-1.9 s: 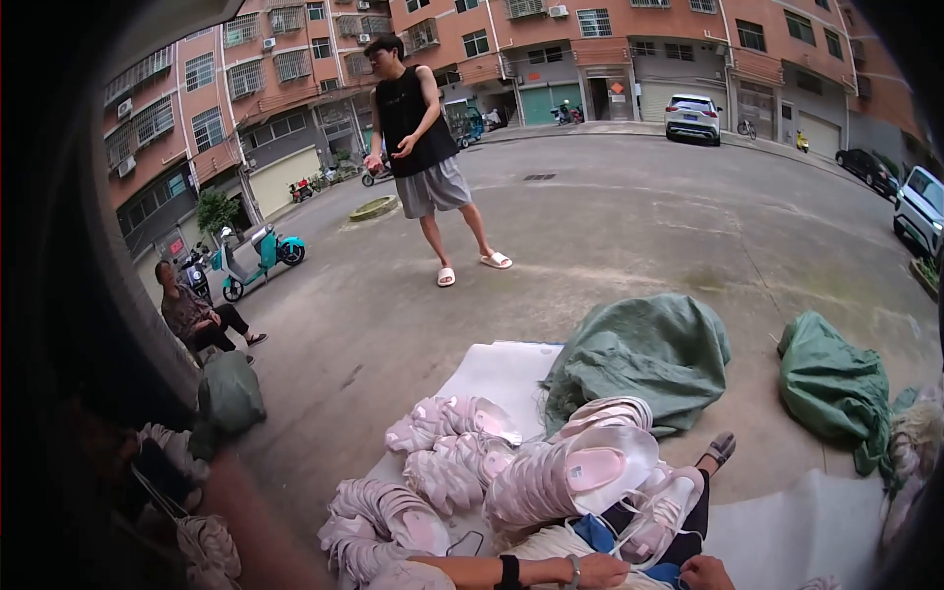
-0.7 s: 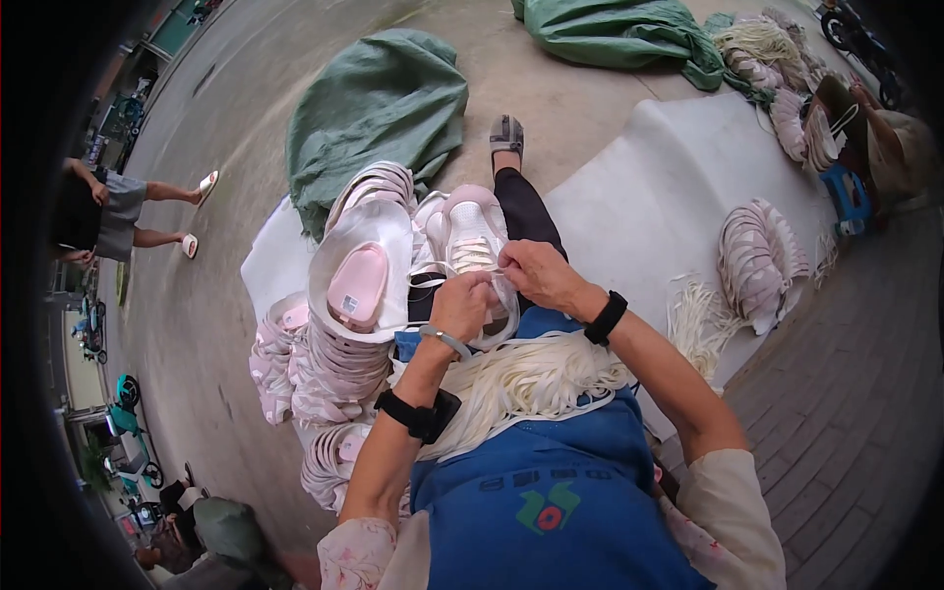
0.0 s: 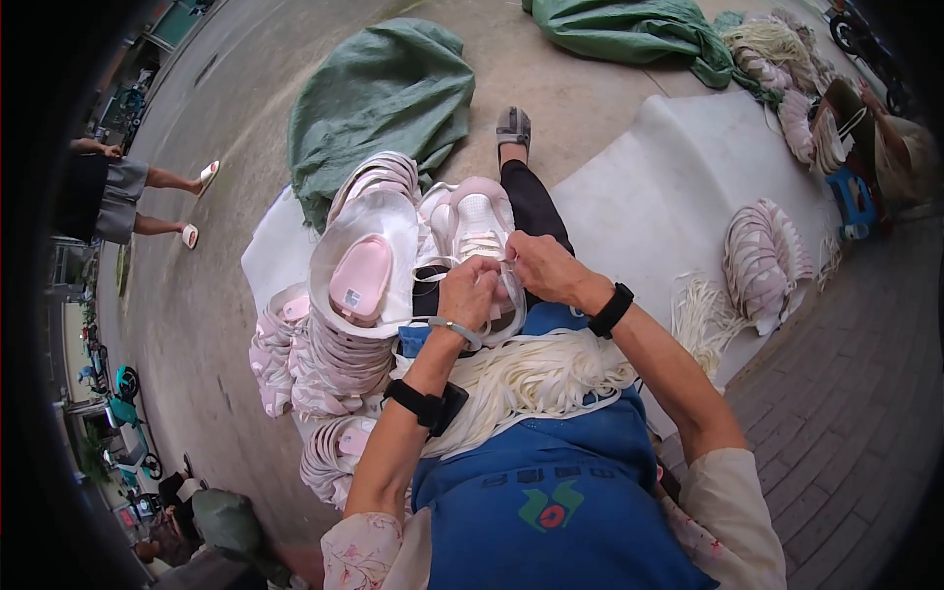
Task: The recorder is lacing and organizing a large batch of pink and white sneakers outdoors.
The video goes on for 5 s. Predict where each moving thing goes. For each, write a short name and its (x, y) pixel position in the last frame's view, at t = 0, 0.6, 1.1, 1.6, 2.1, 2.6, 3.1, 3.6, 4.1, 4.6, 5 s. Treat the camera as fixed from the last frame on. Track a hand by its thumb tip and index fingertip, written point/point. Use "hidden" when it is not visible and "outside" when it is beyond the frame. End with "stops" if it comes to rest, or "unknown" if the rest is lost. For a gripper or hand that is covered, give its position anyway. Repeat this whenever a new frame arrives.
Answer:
white shoelace: (479, 249) (483, 248) (487, 251) (484, 252) (473, 262) (474, 264) (474, 273) (476, 277) (477, 281) (476, 278) (481, 275)
left hand: (492, 276)/(499, 272) (496, 276)/(499, 271) (499, 279)/(500, 272) (497, 284)/(490, 280) (490, 358)/(489, 365) (514, 358)/(515, 366) (468, 320)/(487, 336) (478, 295)/(507, 307) (451, 268)/(446, 267) (453, 275)/(449, 283) (444, 266)/(442, 262)
right hand: (517, 264)/(516, 256) (514, 256)/(511, 248) (512, 289)/(519, 270) (517, 285)/(518, 262) (496, 337)/(464, 318) (505, 359)/(484, 347) (494, 395)/(498, 396) (471, 412)/(473, 408) (475, 392)/(477, 391) (475, 388)/(481, 388) (485, 373)/(492, 372)

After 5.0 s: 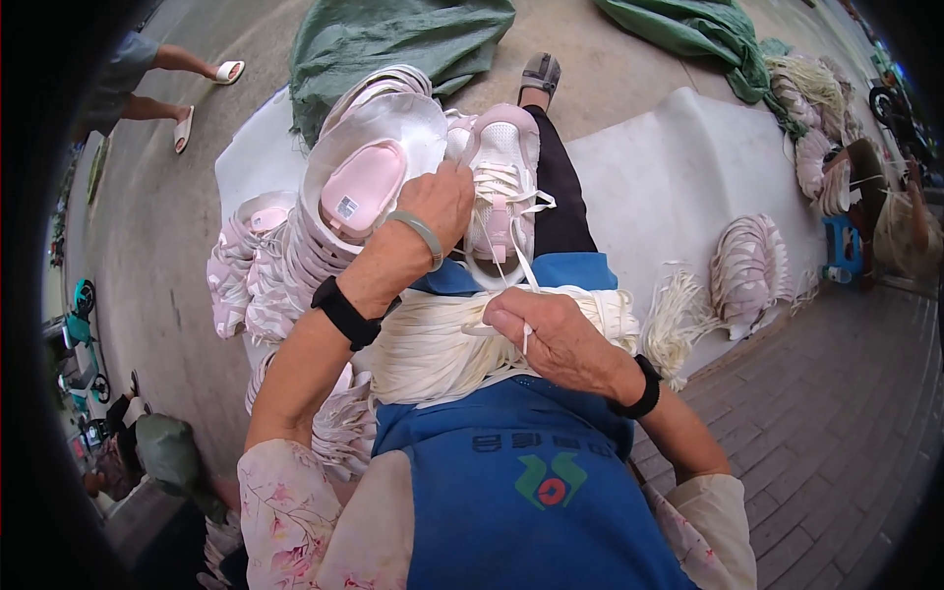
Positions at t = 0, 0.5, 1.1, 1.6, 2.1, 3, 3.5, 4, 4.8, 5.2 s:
left hand: (453, 193)/(452, 188) (462, 186)/(467, 202) (448, 199)/(432, 203) (493, 220)/(501, 250) (461, 212)/(459, 225) (475, 255)/(468, 262) (485, 266)/(479, 288) (497, 288)/(491, 304) (436, 284)/(439, 300) (440, 265)/(460, 285)
right hand: (496, 318)/(499, 319) (485, 322)/(490, 323) (480, 322)/(482, 327) (410, 343)/(412, 341) (553, 243)/(545, 217) (530, 202)/(535, 197) (498, 259)/(505, 261) (466, 252)/(477, 273) (519, 266)/(514, 275) (479, 304)/(493, 309)

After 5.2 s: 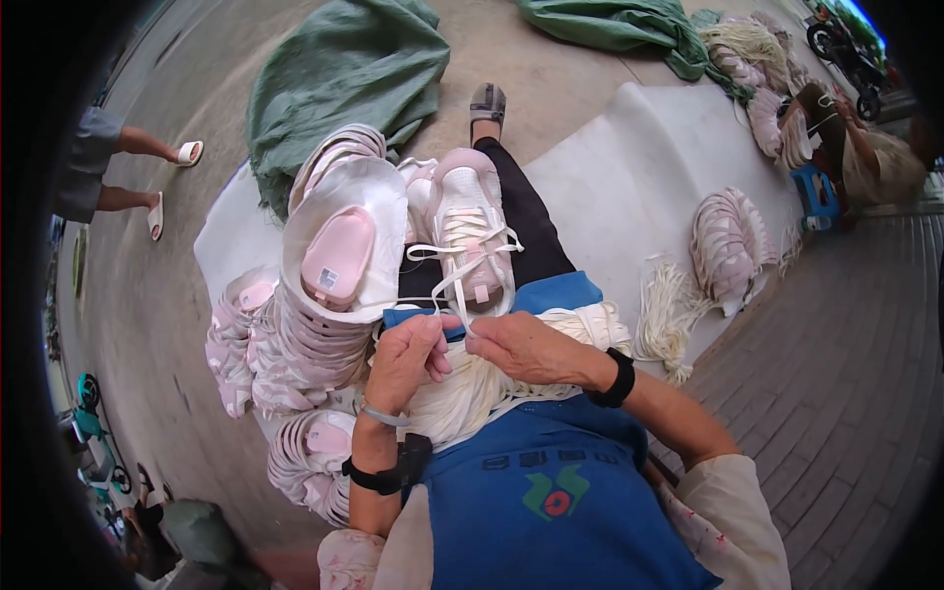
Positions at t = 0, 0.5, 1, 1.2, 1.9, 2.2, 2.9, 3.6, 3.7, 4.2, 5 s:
left hand: (429, 316)/(452, 331) (467, 347)/(450, 368) (502, 367)/(487, 375) (454, 341)/(452, 352) (300, 278)/(316, 304) (336, 254)/(344, 288) (416, 272)/(412, 272) (450, 280)/(438, 278) (443, 276)/(435, 279) (419, 258)/(415, 257) (431, 270)/(427, 271)
right hand: (473, 345)/(487, 346) (505, 310)/(506, 310) (475, 315)/(489, 318) (496, 288)/(503, 305) (557, 278)/(560, 286) (567, 271)/(561, 265) (530, 282)/(532, 279) (501, 271)/(508, 262) (499, 270)/(505, 263) (515, 263)/(519, 259) (519, 260)/(523, 257)

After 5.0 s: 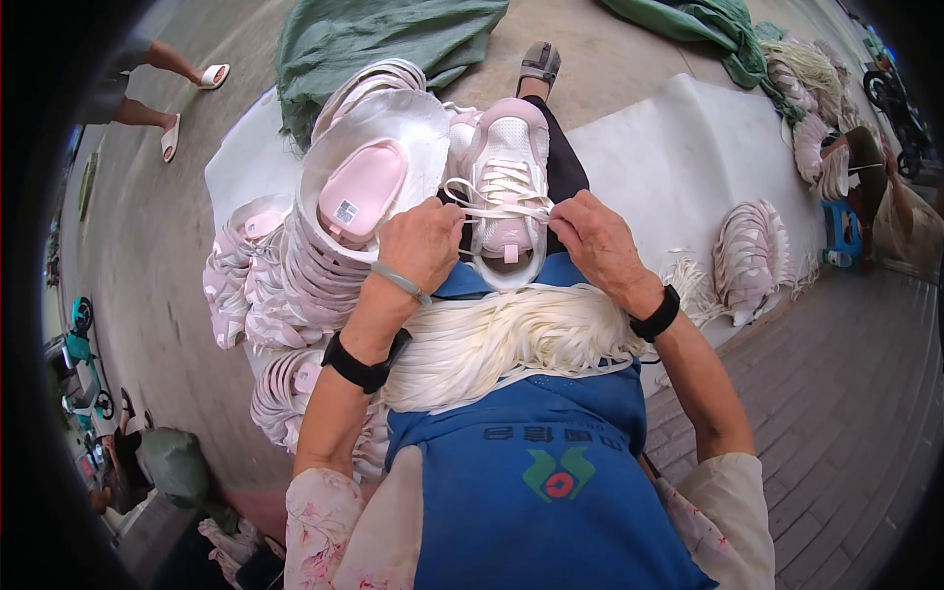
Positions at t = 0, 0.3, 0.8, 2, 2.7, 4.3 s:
pink and white sneaker upper with laces: (510, 192) (508, 191) (511, 190) (511, 190) (507, 191) (500, 172)
left hand: (459, 221)/(454, 221) (460, 217)/(456, 219) (464, 213)/(460, 217) (470, 217)/(461, 225) (472, 216)/(464, 223) (474, 225)/(474, 216)
right hand: (555, 226)/(559, 224) (549, 220)/(555, 222) (548, 225)/(556, 226) (551, 226)/(551, 221) (534, 224)/(547, 224) (516, 239)/(519, 232)

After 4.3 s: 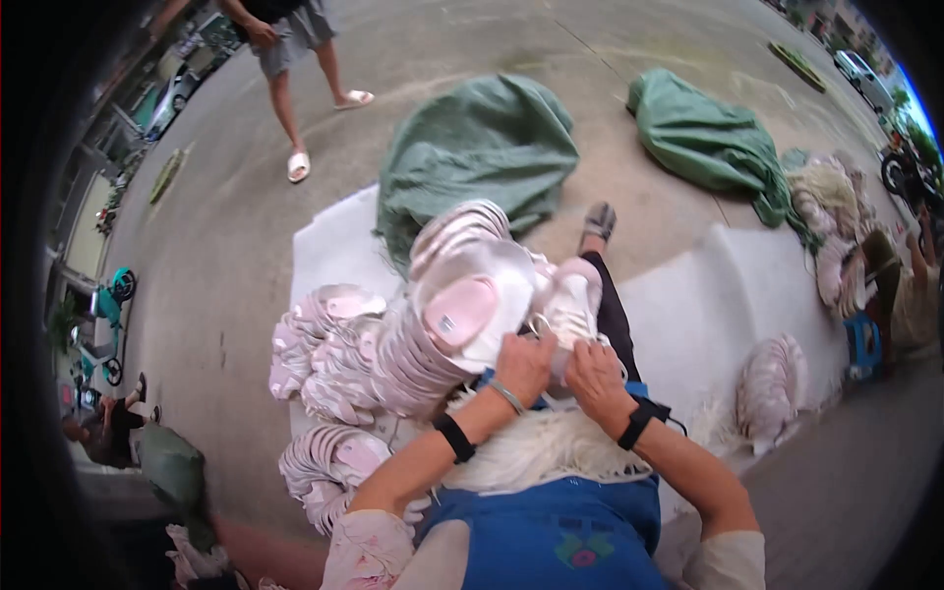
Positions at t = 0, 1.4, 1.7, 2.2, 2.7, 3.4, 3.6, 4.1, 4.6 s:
pink and white sneaker upper with laces: (569, 317) (590, 335) (590, 343) (580, 334) (572, 335) (551, 348) (542, 356) (478, 374) (425, 338)
white shoelace: (566, 326) (572, 334) (569, 332) (564, 329) (563, 329) (555, 328) (545, 327) hidden hidden
nested stack of pink and white sneaker uppers: (445, 327) (445, 327) (445, 327) (445, 327) (445, 327) (438, 322) (433, 330) (423, 352) (419, 386)
left hand: (544, 355)/(546, 349) (532, 339)/(528, 341) (550, 386)/(546, 381) (580, 404)/(569, 396) (587, 401)/(569, 398) (451, 303)/(438, 292) (393, 310)/(378, 292) (390, 356)/(377, 327) (398, 393)/(384, 354)
right hand: (574, 371)/(577, 366) (616, 338)/(615, 339) (606, 346)/(611, 339) (590, 349)/(593, 343) (606, 323)/(622, 316) (571, 372)/(561, 354) (564, 364)/(554, 346) (465, 328)/(461, 323) (386, 375)/(389, 365)

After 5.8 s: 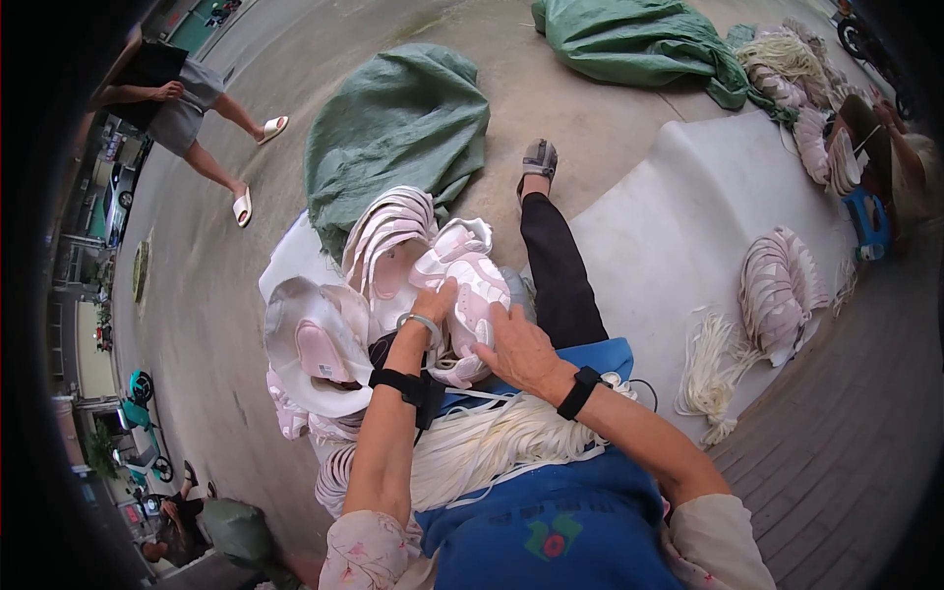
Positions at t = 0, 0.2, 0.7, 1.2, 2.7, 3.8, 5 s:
pink and white sneaker upper without laces: (469, 310) (460, 309) (440, 309) (412, 335) (492, 297) (499, 291) (500, 302)
left hand: (451, 276)/(438, 290) (444, 282)/(450, 295) (427, 276)/(444, 288) (353, 305)/(376, 295) (500, 350)/(485, 298) (507, 356)/(498, 326) (595, 434)/(596, 375)
right hand: (482, 349)/(501, 316) (463, 358)/(475, 317) (452, 373)/(458, 334) (460, 416)/(455, 380) (525, 334)/(528, 314) (522, 338)/(527, 326) (630, 387)/(625, 382)

